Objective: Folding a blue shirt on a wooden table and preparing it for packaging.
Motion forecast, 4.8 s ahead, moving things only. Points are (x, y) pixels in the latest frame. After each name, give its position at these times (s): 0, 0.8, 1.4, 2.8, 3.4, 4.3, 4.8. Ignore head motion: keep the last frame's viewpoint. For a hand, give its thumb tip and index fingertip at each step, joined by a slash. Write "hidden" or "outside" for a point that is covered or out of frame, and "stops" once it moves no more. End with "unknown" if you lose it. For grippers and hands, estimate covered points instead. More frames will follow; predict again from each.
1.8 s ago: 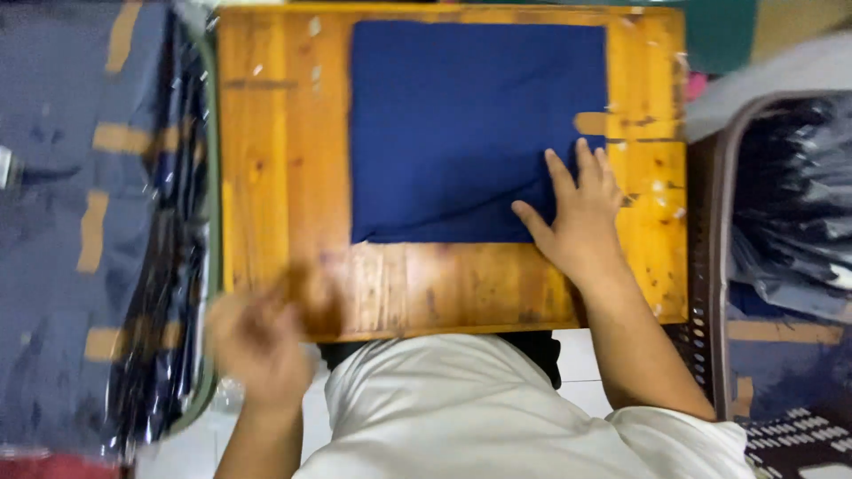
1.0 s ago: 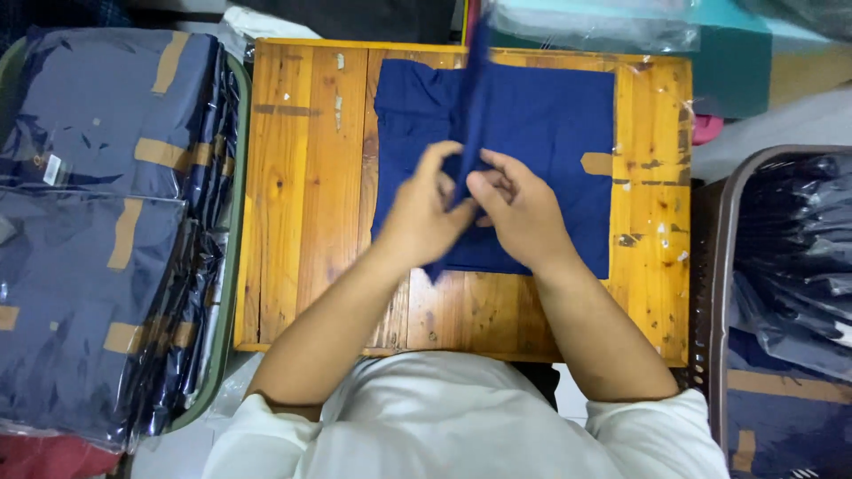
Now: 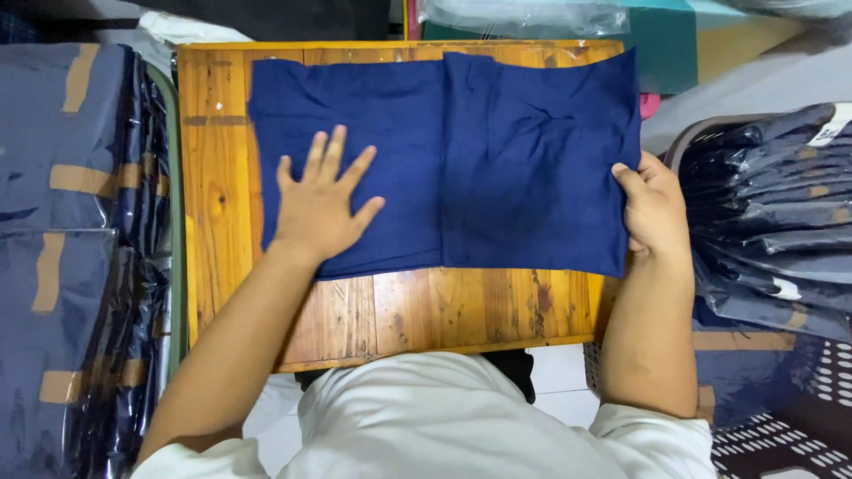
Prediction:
navy blue shirt with tan trim: (446, 162) (384, 170) (382, 169) (400, 167) (394, 175) (412, 174) (355, 205)
left hand: (382, 202)/(373, 154) (273, 219)/(258, 166) (387, 226)/(370, 163) (551, 158)/(551, 122) (446, 179)/(435, 133) (388, 206)/(346, 157) (290, 192)/(322, 187)
right hand: (618, 164)/(611, 158) (573, 165)/(608, 117) (489, 200)/(536, 154) (515, 191)/(567, 133) (535, 167)/(550, 144) (601, 125)/(627, 52) (319, 190)/(304, 112)

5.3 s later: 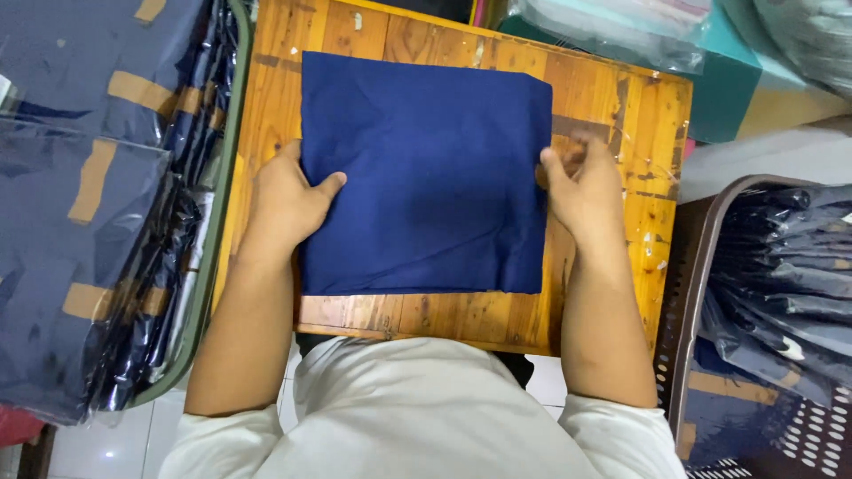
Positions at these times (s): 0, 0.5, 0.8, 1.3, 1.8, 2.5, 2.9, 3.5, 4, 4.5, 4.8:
navy blue shirt with tan trim: (425, 177) (430, 175) (436, 166) (396, 178) (400, 171) (408, 199) (400, 204) (465, 184) (466, 174) (460, 167) (459, 166)
left hand: (342, 177)/(319, 158) (358, 180)/(302, 128) (421, 192)/(395, 153) (392, 160)/(398, 162) (396, 183)/(393, 183) (321, 189)/(362, 127) (295, 174)/(342, 117) (352, 152)/(370, 146) (355, 139)/(346, 105) (344, 97)/(342, 85) (357, 110)/(329, 67)
right hand: (538, 152)/(564, 140) (519, 167)/(529, 160) (511, 147)/(526, 123) (449, 184)/(418, 148) (514, 134)/(469, 134) (509, 119)/(453, 114) (474, 168)/(447, 152) (561, 137)/(575, 141) (574, 135)/(578, 123) (588, 172)/(597, 163) (578, 235)/(589, 221)

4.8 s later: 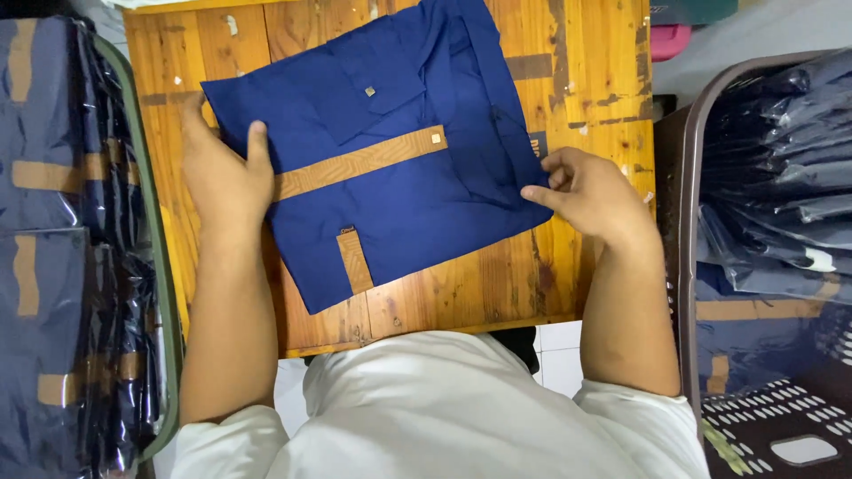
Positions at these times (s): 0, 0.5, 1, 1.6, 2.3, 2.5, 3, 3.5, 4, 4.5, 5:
navy blue shirt with tan trim: (379, 153) (388, 157) (388, 156) (381, 156) (380, 159) (383, 156) (385, 160) (432, 152) (492, 154) (498, 160) (502, 156)
left hand: (255, 124)/(202, 89) (300, 224)/(234, 137) (305, 195)/(264, 124) (301, 199)/(282, 130) (300, 199)/(278, 132) (292, 188)/(220, 132) (289, 200)/(237, 130) (336, 154)/(333, 117) (409, 153)/(412, 117) (428, 163)/(404, 105) (504, 131)/(509, 143)
right hand: (533, 191)/(547, 170) (544, 155)/(553, 153) (547, 196)/(556, 147) (497, 29)/(495, 7) (487, 81)/(478, 40) (551, 55)/(548, 37) (487, 93)/(501, 93) (526, 123)/(534, 99) (607, 125)/(625, 122) (609, 141)/(621, 118) (507, 215)/(510, 144)

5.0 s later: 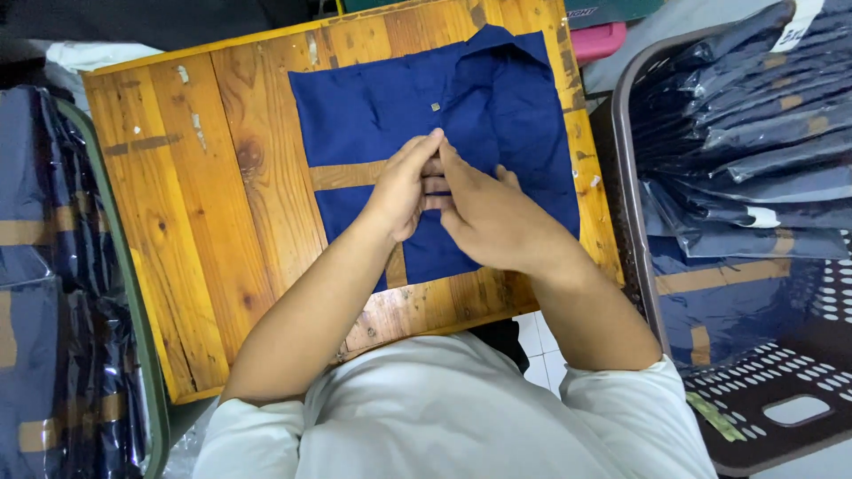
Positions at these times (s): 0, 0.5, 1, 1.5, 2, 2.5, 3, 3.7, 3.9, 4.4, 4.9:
navy blue shirt with tan trim: (439, 157) (442, 155) (438, 151) (428, 155) (420, 160) (320, 182) (328, 186) (309, 189) (314, 193) (332, 193) (330, 196)
left hand: (438, 134)/(450, 146) (448, 123)/(463, 135) (429, 121)/(450, 133) (384, 122)/(409, 136) (357, 143)/(375, 134) (186, 216)/(176, 172) (144, 213)/(148, 188) (149, 231)/(138, 210) (145, 236)/(126, 210) (112, 247)/(61, 218) (165, 276)/(134, 242)
right hand: (446, 209)/(442, 144) (544, 131)/(562, 111) (545, 125)/(536, 125) (543, 126)/(497, 109) (433, 149)/(449, 131) (157, 198)/(169, 172) (120, 227)/(101, 193) (388, 190)/(384, 140) (418, 183)/(410, 135) (429, 181)/(425, 132) (431, 185)/(427, 135)

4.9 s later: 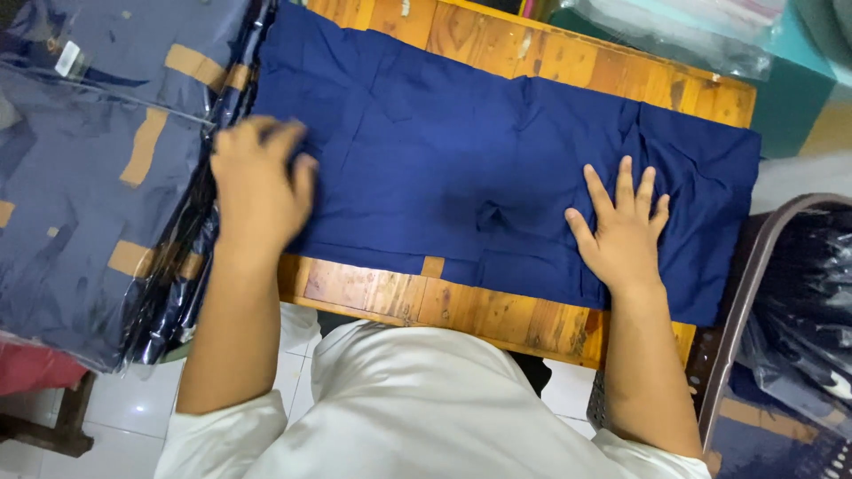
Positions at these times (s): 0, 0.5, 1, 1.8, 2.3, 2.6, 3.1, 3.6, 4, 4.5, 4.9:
navy blue shirt with tan trim: (486, 180) (487, 176) (477, 178) (467, 179) (481, 181) (489, 179) (483, 186) (490, 185) (488, 181) (470, 181) (484, 165)
left hand: (309, 174)/(304, 130) (353, 248)/(363, 213) (360, 160)/(370, 158) (310, 216)/(319, 206) (320, 96)/(278, 71) (304, 26)/(278, 45) (270, 61)/(249, 65) (270, 52)/(267, 9) (306, 63)/(280, 5) (495, 252)/(525, 182) (472, 205)/(505, 170)
right hand: (568, 214)/(587, 169) (501, 236)/(505, 200) (463, 225)/(456, 190) (473, 235)/(455, 239) (447, 258)/(435, 253) (454, 268)/(437, 264) (465, 284)/(448, 284) (501, 102)/(506, 65) (535, 132)/(566, 74) (642, 209)/(665, 173) (741, 216)/(739, 199)

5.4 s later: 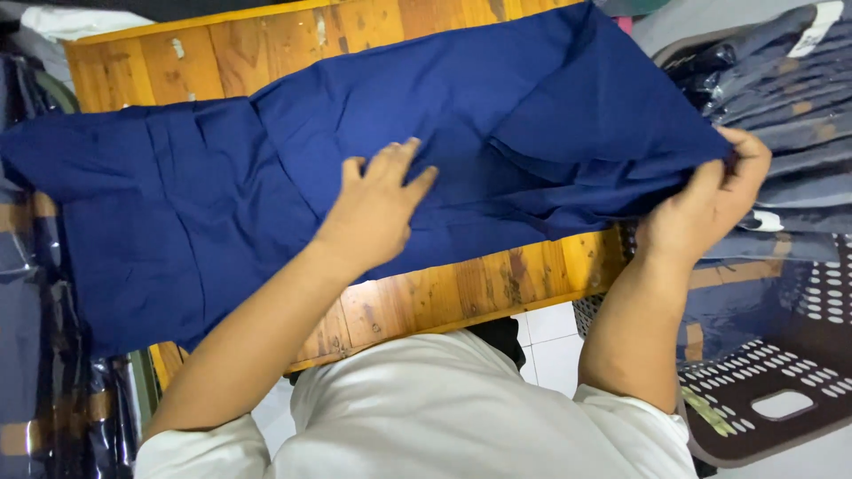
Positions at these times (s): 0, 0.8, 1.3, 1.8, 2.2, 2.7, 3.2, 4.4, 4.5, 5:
navy blue shirt with tan trim: (359, 173) (351, 176) (414, 164) (482, 158) (500, 148) (463, 158) (441, 164) (412, 165) (416, 165) (396, 172)
left hand: (401, 222)/(434, 166) (534, 142)/(524, 94) (649, 91)/(652, 70) (809, 142)/outside (692, 180)/(726, 153) (583, 205)/(618, 159) (305, 204)/(294, 174) (126, 178)/(80, 178) (115, 171)/(99, 181) (86, 204)/(33, 151)
right hand: (714, 161)/(714, 143) (524, 202)/(559, 132) (671, 134)/(672, 135) outside (713, 174)/(767, 116) (754, 156)/(778, 117) (460, 210)/(449, 171) (370, 198)/(376, 190) (352, 188)/(358, 174) (268, 155)/(251, 110)

